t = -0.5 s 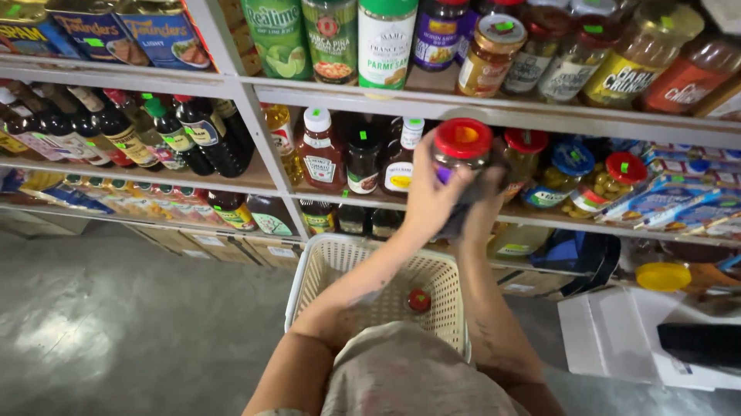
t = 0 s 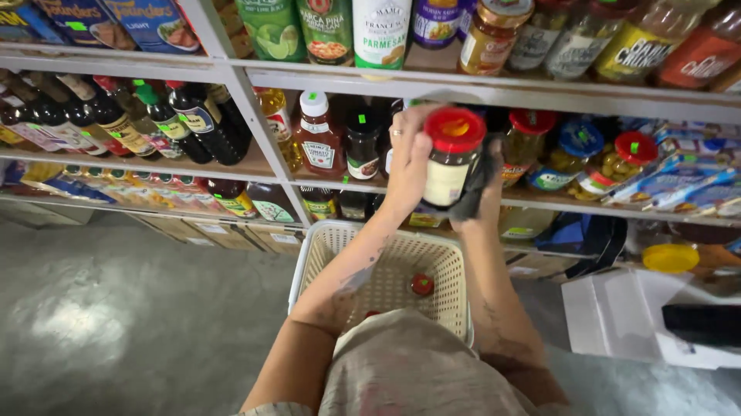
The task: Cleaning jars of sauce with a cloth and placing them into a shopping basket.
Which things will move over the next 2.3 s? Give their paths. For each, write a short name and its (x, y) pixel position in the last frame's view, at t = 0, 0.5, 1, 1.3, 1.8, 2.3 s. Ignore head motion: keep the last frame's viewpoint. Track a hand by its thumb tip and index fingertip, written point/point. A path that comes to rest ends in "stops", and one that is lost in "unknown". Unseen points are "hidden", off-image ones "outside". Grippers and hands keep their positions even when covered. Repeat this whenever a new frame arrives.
dark sauce jar with red lid and purple label: (449, 159) (436, 168) (437, 174) (445, 167) (443, 175) (425, 158)
dark gray cloth: (477, 185) (468, 182) (467, 173) (471, 194) (482, 159) (464, 168)
left hand: (422, 134)/(432, 108) (415, 142)/(427, 120) (435, 152)/(432, 130) (446, 157)/(433, 115) (457, 182)/(439, 133) (392, 122)/(416, 115)
right hand: (497, 143)/(468, 130) (486, 133)/(453, 124) (451, 153)/(470, 113) (504, 151)/(468, 138) (497, 131)/(464, 118) (459, 151)/(463, 131)

